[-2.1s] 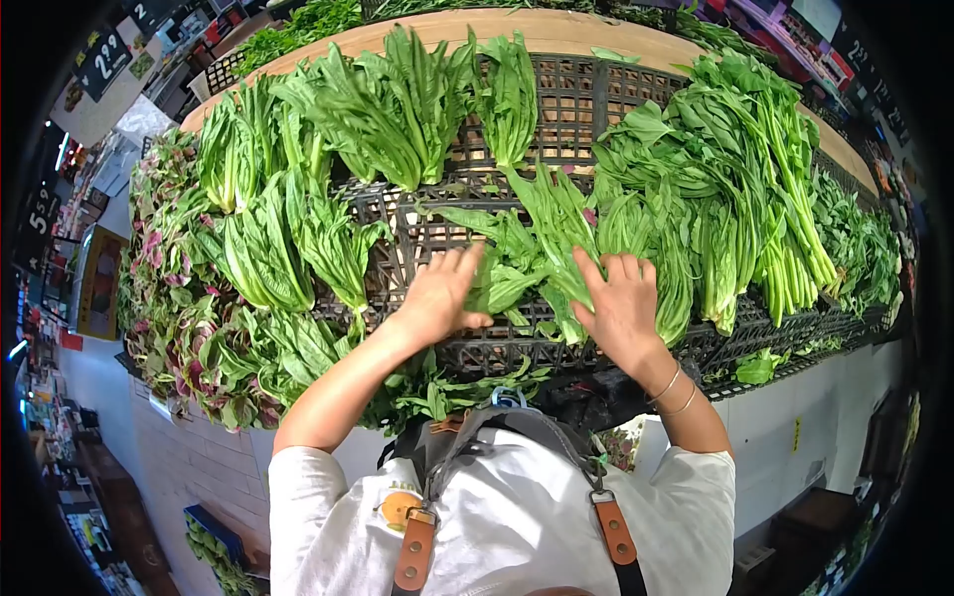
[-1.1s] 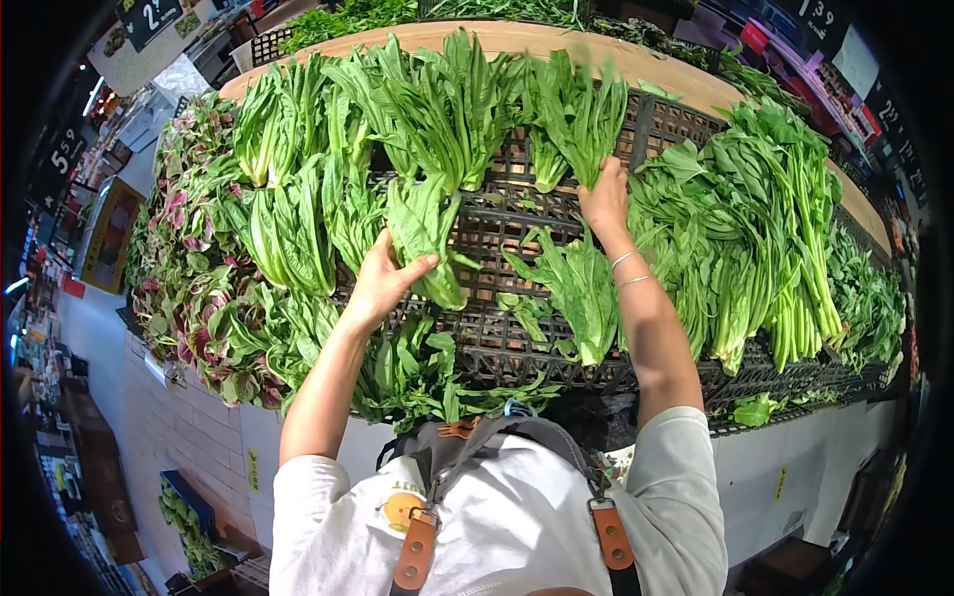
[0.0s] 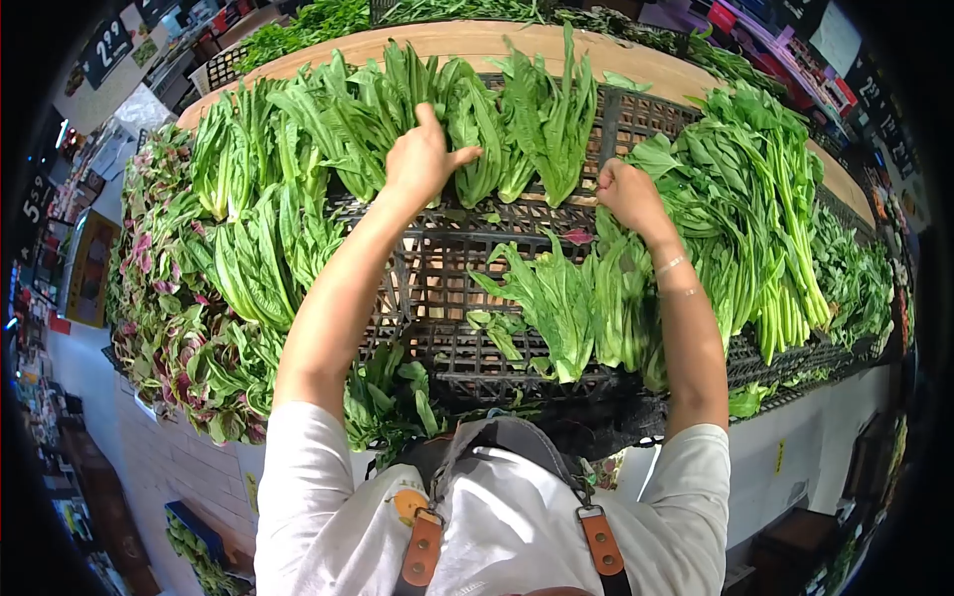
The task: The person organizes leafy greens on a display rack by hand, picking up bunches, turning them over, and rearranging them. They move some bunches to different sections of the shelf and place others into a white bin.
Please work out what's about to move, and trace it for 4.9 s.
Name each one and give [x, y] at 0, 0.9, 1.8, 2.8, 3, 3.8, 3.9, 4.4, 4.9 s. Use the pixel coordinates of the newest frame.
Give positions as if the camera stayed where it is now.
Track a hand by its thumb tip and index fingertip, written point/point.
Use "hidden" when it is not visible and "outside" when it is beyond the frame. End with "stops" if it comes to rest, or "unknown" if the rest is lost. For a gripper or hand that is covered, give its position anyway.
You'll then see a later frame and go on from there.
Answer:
broad-leaf lettuce head: [556, 308] [556, 308] [565, 296] [466, 306] [429, 274] [441, 263] [435, 265] [429, 262] [422, 270]
green lettuce head: [668, 327] [668, 327] [728, 308] [479, 335] [435, 292] [468, 248] [461, 248] [467, 247] [469, 258]
narrow-leaf lettuce head: [310, 246] [310, 246] [310, 246] [310, 246] [310, 246] [317, 270] [296, 275] [292, 268] [293, 279]
left hand: [477, 153]/[425, 124] [578, 290]/[586, 282] [566, 369]/[538, 300] [469, 431]/[455, 365] [426, 405]/[395, 334] [315, 295]/[307, 285] [299, 298]/[287, 288] [299, 305]/[283, 298] [299, 307]/[293, 289]
right hand: [602, 194]/[604, 183] [695, 474]/[706, 460] [751, 338]/[747, 308] [479, 404]/[508, 322] [422, 373]/[417, 324] [439, 313]/[442, 280] [431, 313]/[434, 279] [431, 320]/[442, 270] [430, 326]/[437, 285]

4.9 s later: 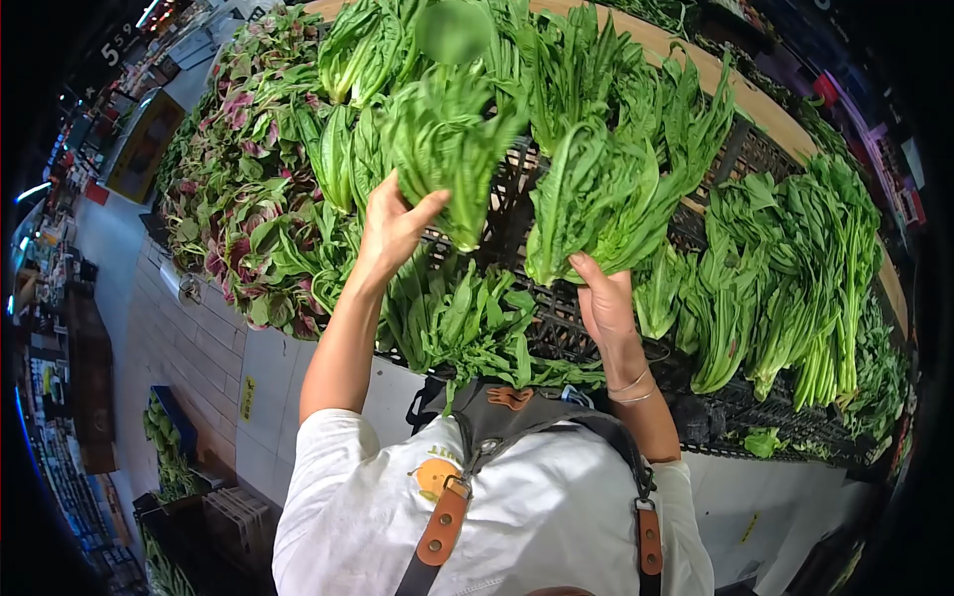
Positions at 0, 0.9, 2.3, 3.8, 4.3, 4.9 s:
broad-leaf lettuce head: [563, 206] [629, 222] [422, 169] stops
green lettuce head: [626, 206] [733, 211] [513, 189] [516, 169] [506, 178] [486, 181]
narrow-leaf lettuce head: [450, 161] [561, 237] [379, 163] stops
loose-leaf lettuce head: [723, 328] [723, 328] [723, 328] [765, 329] [793, 353] [571, 250]
left hand: [446, 191]/[437, 174] [571, 228]/[571, 163] [401, 209]/[378, 173] [531, 229]/[508, 206] [525, 240]/[489, 236] [511, 233]/[475, 230]
right hand: [573, 254]/[585, 221] [655, 261]/[654, 220] [707, 363]/[760, 353] [780, 391]/[782, 383] [761, 414]/[757, 381] [541, 282]/[551, 259]

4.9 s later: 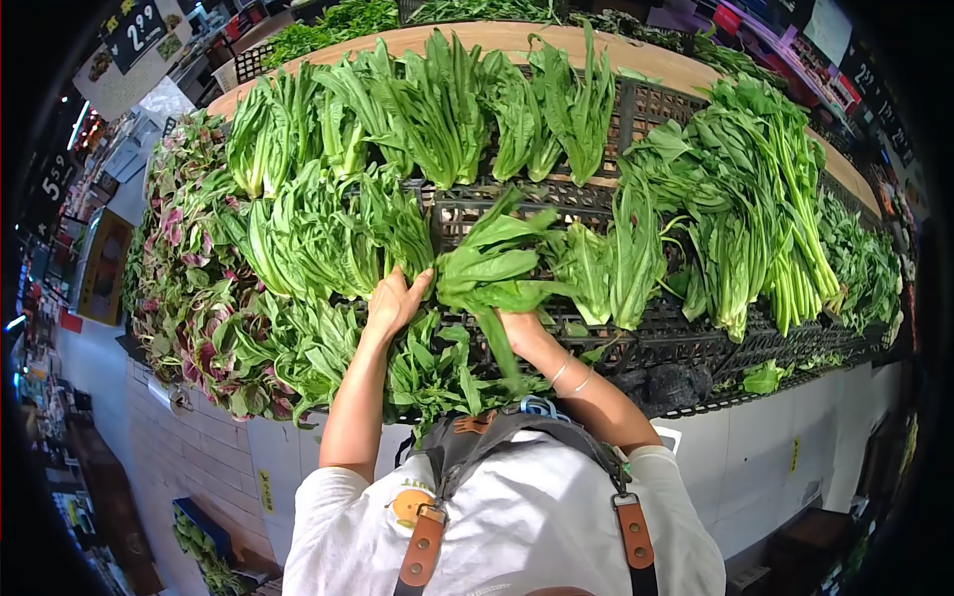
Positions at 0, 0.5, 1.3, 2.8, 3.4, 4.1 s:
green lettuce head: [400, 231] [425, 240] stops
loose-leaf lettuce head: [496, 268] [452, 234] [470, 225] [456, 226] stops
small purple leaf: [603, 388] [603, 388] [603, 388] [603, 388] [603, 388] [646, 407]
left hand: [429, 273]/[400, 280] [454, 307]/[452, 293] [468, 276]/[431, 282] [590, 311]/[595, 303] [618, 511]/[650, 510] [645, 305]/[622, 257]
right hand: [470, 309]/[475, 284] [470, 263]/[470, 259] [548, 281]/[543, 273] [615, 357]/[619, 337] [719, 475]/[728, 469] [652, 413]/[653, 415]

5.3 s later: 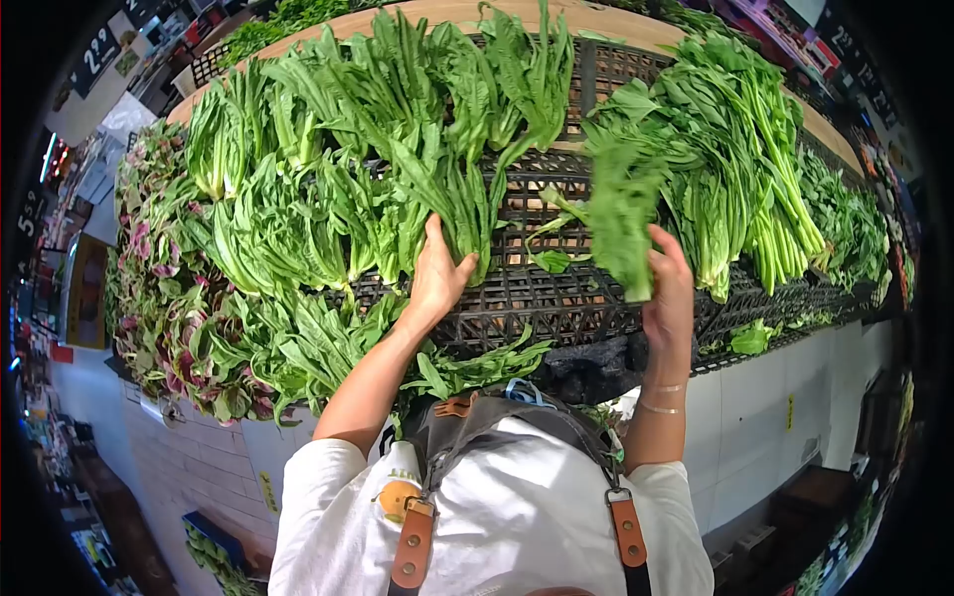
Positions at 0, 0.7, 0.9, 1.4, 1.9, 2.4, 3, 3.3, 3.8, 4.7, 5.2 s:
small pale lettuce head: [623, 216] [486, 208] [488, 206] [488, 219] stops
thin leafy stalk: [563, 216] [563, 216] [563, 216] [613, 195] [790, 138] hidden hidden hidden hidden hidden hidden
large lettuce head: [713, 231] [713, 231] [713, 231] [713, 231] [713, 231] [708, 210] [717, 190] [522, 183] [531, 194] stops
long dark lettuce head: hidden hidden hidden hidden hidden hidden hidden [713, 227] [713, 227] [696, 40] [758, 140]
left hand: [473, 255]/[435, 213] [485, 267]/[499, 235] [483, 246]/[505, 217] [473, 248]/[495, 223] [474, 248]/[495, 225] [478, 247]/[498, 225] [497, 248]/[498, 237] [494, 254]/[500, 231] [496, 266]/[503, 233] [503, 370]/[515, 344] [414, 354]/[428, 335]
right hand: [646, 251]/[648, 223] [499, 253]/[513, 218] [528, 252]/[536, 220] [607, 200]/[611, 194] [868, 154]/[861, 148] [691, 245]/[735, 208] [732, 243]/[717, 211] [540, 271]/[551, 215] [571, 234]/[586, 199] [725, 104]/[737, 87] [733, 204]/[777, 177]

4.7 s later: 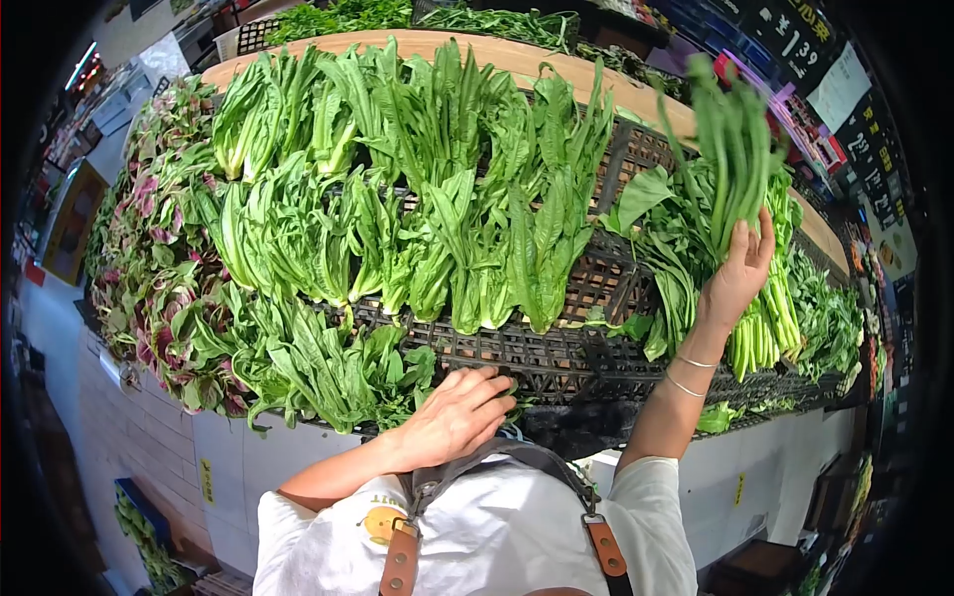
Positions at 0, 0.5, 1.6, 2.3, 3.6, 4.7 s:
long dark lettuce head: [733, 156] [764, 260] [660, 364] [621, 375] [631, 362] [637, 251]
loose green lettuce leaves: [474, 409] [474, 409] [476, 397] [424, 394] [419, 374] [415, 364]
left hand: [497, 420]/[512, 399] [417, 393]/[438, 379] [462, 407]/[463, 404] [407, 380]/[414, 372] [435, 436]/[446, 418] [456, 421]/[449, 393]
right hand: [744, 220]/[756, 205] [734, 315]/[774, 295] [634, 427]/[671, 394] [574, 441]/[621, 408] [656, 410]/[629, 382] [557, 313]/[599, 270]

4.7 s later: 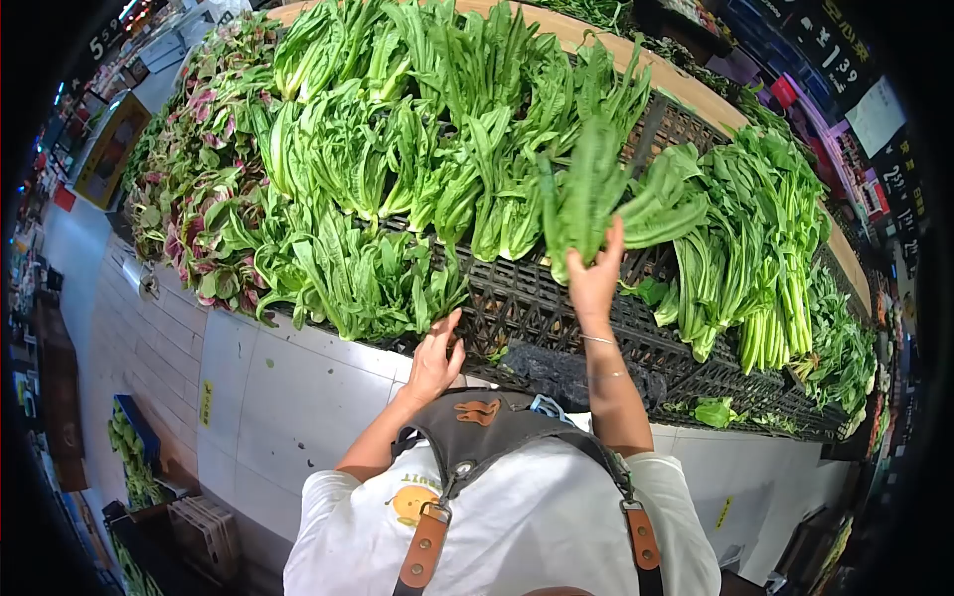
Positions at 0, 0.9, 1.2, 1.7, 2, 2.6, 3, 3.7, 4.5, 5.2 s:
large lettuce head: [578, 201] [512, 172] [553, 201] [477, 272] [440, 293] [438, 296] [451, 290] [446, 295] stops
long dark lettuce head: [656, 206] [625, 247] stops
left hand: [458, 343]/[457, 311] [440, 332]/[444, 319] [428, 327]/[431, 305] [433, 346]/[432, 304] [436, 343]/[433, 311] [405, 328]/[418, 300] [419, 331]/[426, 302] [413, 329]/[416, 303] stops
right hand: [572, 250]/[618, 217] [493, 204]/[518, 176] [560, 201]/[591, 188] [492, 286]/[516, 251] [439, 320]/[456, 267] [488, 361]/[473, 354] [483, 363]/[469, 353] [548, 383]/[548, 376] [484, 369]/[506, 372] [614, 460]/[617, 454]

